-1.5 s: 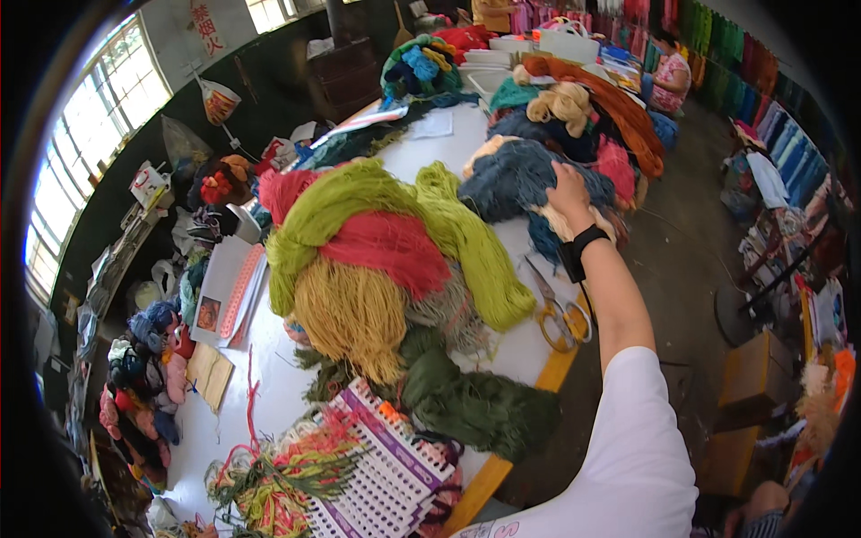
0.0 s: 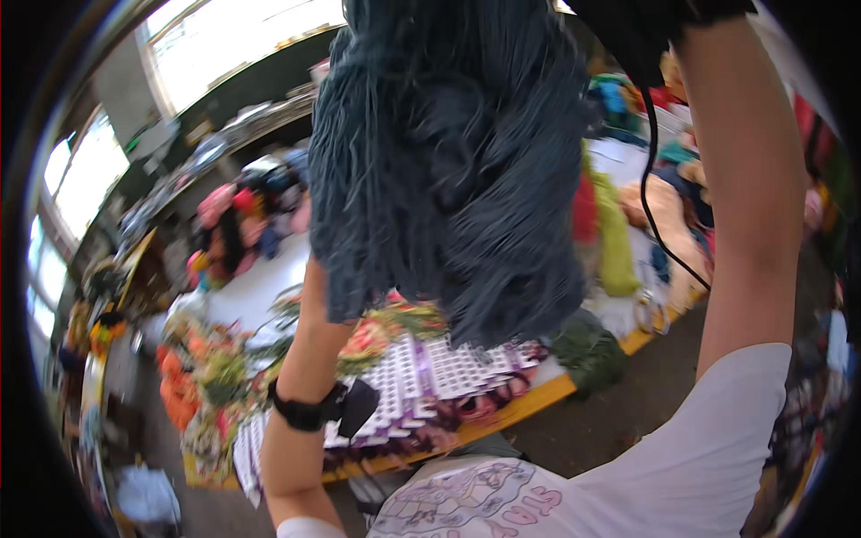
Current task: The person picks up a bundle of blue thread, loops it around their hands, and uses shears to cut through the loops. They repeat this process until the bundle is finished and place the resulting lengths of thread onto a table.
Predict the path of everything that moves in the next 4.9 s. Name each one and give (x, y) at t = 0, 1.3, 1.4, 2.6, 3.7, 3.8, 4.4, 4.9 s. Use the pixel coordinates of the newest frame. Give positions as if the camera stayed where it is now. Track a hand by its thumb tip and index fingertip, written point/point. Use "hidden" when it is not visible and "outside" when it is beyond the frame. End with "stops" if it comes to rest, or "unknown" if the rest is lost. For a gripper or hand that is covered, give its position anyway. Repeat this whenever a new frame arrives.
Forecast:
blue thread bundle: (451, 168) (168, 427) (165, 424) (208, 504) (204, 527) (209, 536) (179, 478) (134, 471)
left hand: (383, 281)/(347, 196) (198, 474)/(177, 460) (211, 470)/(187, 456) outside/(229, 537) (133, 521)/(137, 477) (129, 518)/(140, 471) outside unknown
right hand: (569, 31)/(556, 30) (85, 373)/(82, 385) (83, 364)/(77, 376) (159, 440)/(150, 446) (166, 479)/(164, 479) (186, 507)/(186, 516) (142, 421)/(134, 414) (151, 439)/(148, 430)

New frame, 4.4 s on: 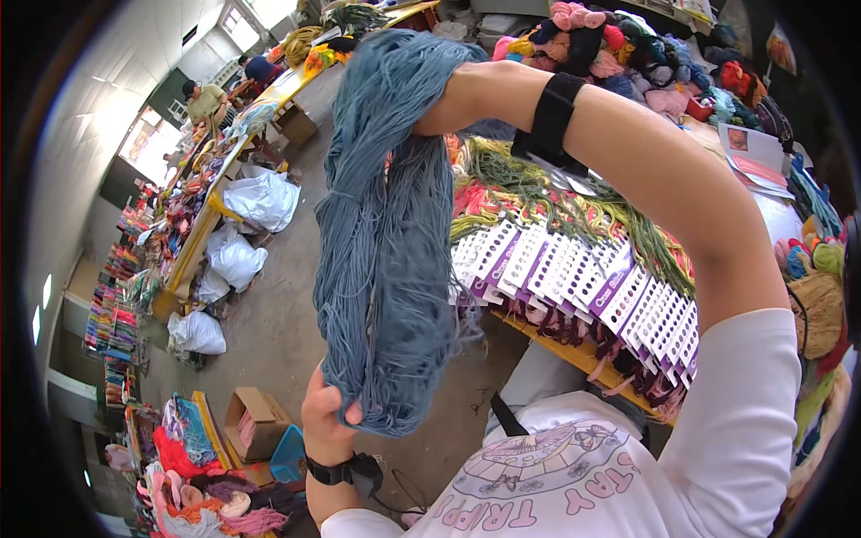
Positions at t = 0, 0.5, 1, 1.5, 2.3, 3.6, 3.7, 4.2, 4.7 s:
blue thread bundle: (387, 229) (309, 180) (442, 164) (503, 210) (325, 293) (340, 343) (327, 339) (328, 308) (360, 311)
left hand: (316, 397)/(357, 346) (217, 296)/(241, 230) (359, 332)/(463, 296) (427, 484)/(457, 423) (118, 242)/(161, 118) (98, 297)/(233, 130) (104, 297)/(224, 127) (115, 330)/(193, 204) (152, 323)/(261, 221)
right hand: (394, 128)/(379, 113) (385, 156)/(381, 144) (406, 27)/(387, 15) (516, 86)/(475, 72) (440, 276)/(425, 265) (447, 296)/(432, 269) (420, 297)/(408, 257) (454, 217)/(445, 221) (491, 181)/(484, 192)

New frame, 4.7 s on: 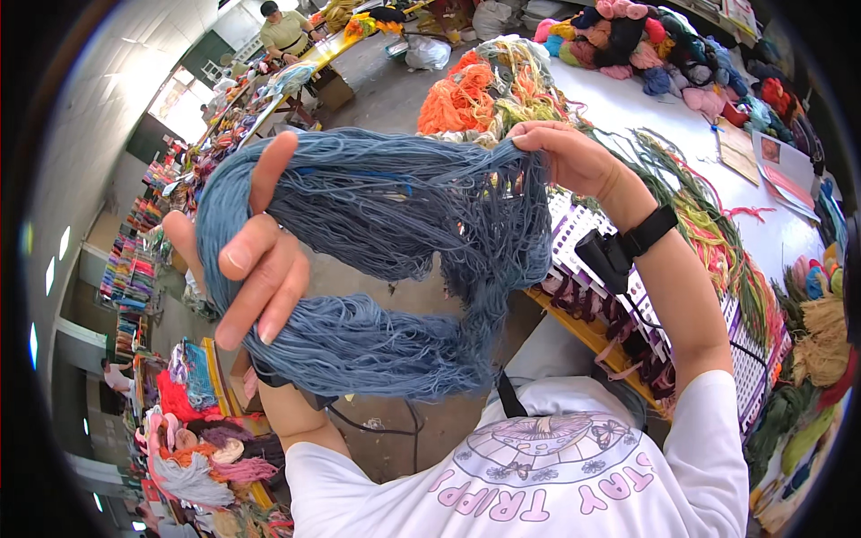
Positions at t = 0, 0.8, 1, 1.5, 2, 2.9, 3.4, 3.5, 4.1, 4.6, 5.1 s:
blue thread bundle: (377, 235) (356, 267) (320, 312) (382, 364) (401, 332) (391, 320) (348, 296) (372, 276) (551, 206) (635, 179) (677, 206)
left hand: (172, 219)/(294, 136) (186, 201)/(316, 114) (136, 307)/(232, 138) (224, 325)/(319, 251) (275, 301)/(365, 257) (279, 286)/(341, 239) (289, 389)/(420, 302) (336, 422)/(446, 395) (468, 455)/(496, 412) (555, 325)/(562, 273) (676, 286)/(675, 263)
right hand: (518, 136)/(511, 147) (397, 245)/(388, 222) (359, 275)/(353, 258) (429, 257)/(423, 265) (482, 217)/(475, 223) (521, 201)/(523, 194) (340, 264)/(335, 252) (452, 184)/(435, 178) (580, 80)/(570, 66) (648, 53)/(596, 66) (668, 103)/(601, 81)

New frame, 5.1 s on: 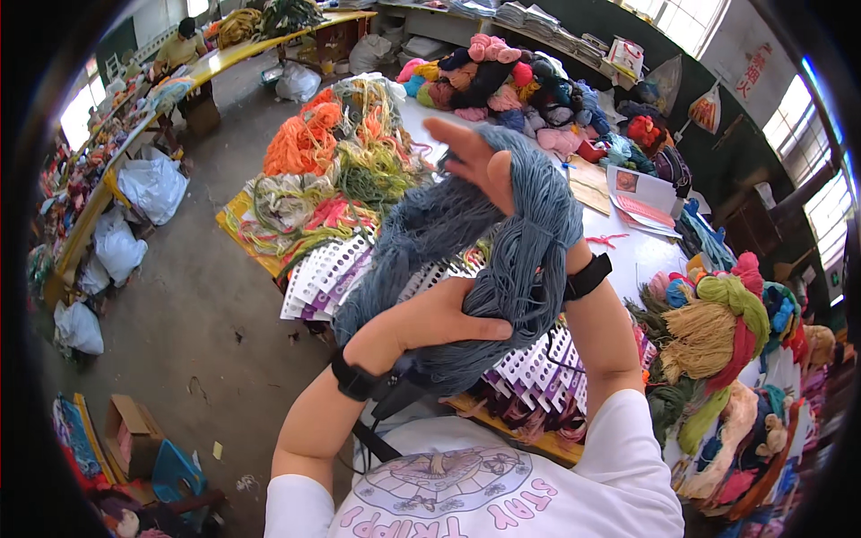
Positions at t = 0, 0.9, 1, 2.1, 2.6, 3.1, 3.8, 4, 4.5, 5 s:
blue thread bundle: (504, 256) (445, 269) (447, 264) (327, 228) (238, 269) (431, 233) (358, 199) (295, 352) (265, 372) (364, 343)
left hand: (508, 332)/(509, 307) (486, 322)/(469, 282) (486, 326)/(469, 285) (166, 359)/(259, 288) unknown
right hand: (502, 153)/(435, 129) (452, 301)/(437, 265) (457, 294)/(442, 255) (397, 233)/(386, 218) (255, 241)/(235, 234) (544, 58)/(517, 27) (303, 204)/(257, 164) (346, 220)/(319, 202) (394, 453)/(331, 437) (462, 471)/(406, 440)

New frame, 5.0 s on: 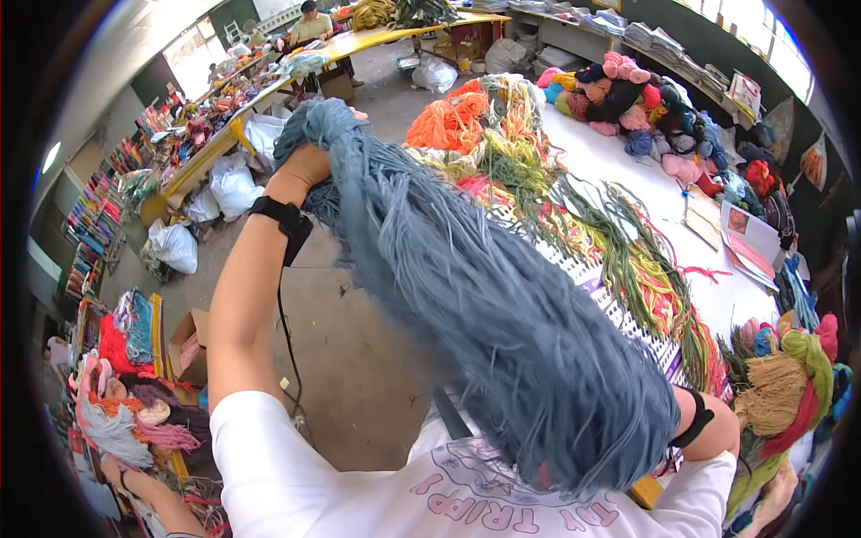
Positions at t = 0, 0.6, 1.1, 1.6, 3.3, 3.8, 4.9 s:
blue thread bundle: (478, 296) (472, 311) (409, 353) (302, 276) (560, 242) (512, 201) (459, 257)
left hand: (335, 155)/(340, 128) (348, 182)/(346, 161) (345, 201)/(345, 193) (375, 231)/(472, 258) (340, 430)/(384, 415) (479, 268)/(507, 242) (258, 397)/(340, 355)
right hand: (544, 421)/(504, 375) (528, 432)/(489, 418) (516, 447)/(503, 440) (382, 292)/(369, 289) (627, 150)/(623, 134) (502, 191)/(480, 154) (527, 205)/(522, 165)

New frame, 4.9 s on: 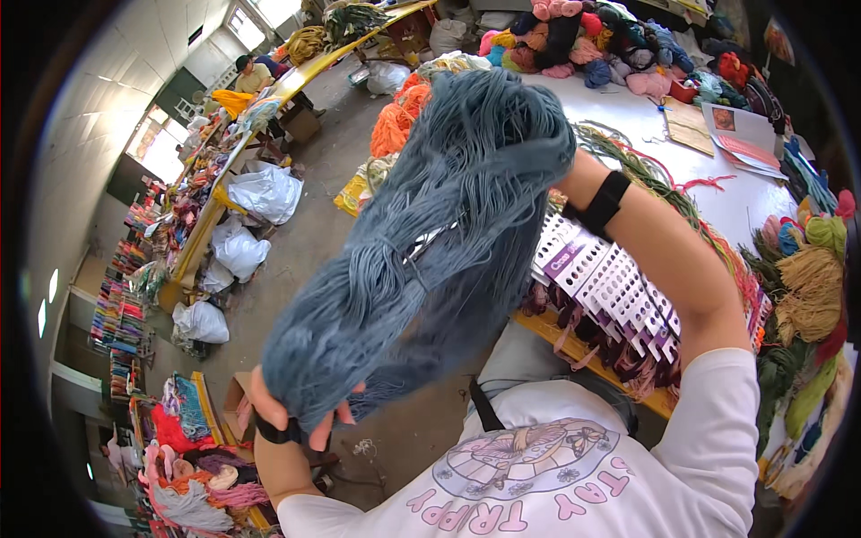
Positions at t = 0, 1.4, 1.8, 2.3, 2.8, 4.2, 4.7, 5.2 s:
blue thread bundle: (424, 249) (466, 249) (524, 251) (519, 215) (517, 231) (521, 226) (524, 223) (519, 232)
left hand: (276, 426)/(341, 372) (275, 409)/(302, 400) (380, 444)/(422, 403) (460, 287)/(402, 225) (488, 246)/(480, 235) (514, 276)/(503, 268) (497, 240)/(485, 228) (447, 234)/(458, 235)
right hand: (488, 172)/(470, 134) (551, 162)/(540, 152) (597, 135)/(597, 124) (485, 182)/(459, 147) (487, 218)/(457, 179) (499, 209)/(471, 170) (501, 215)/(472, 184) (500, 217)/(478, 174)

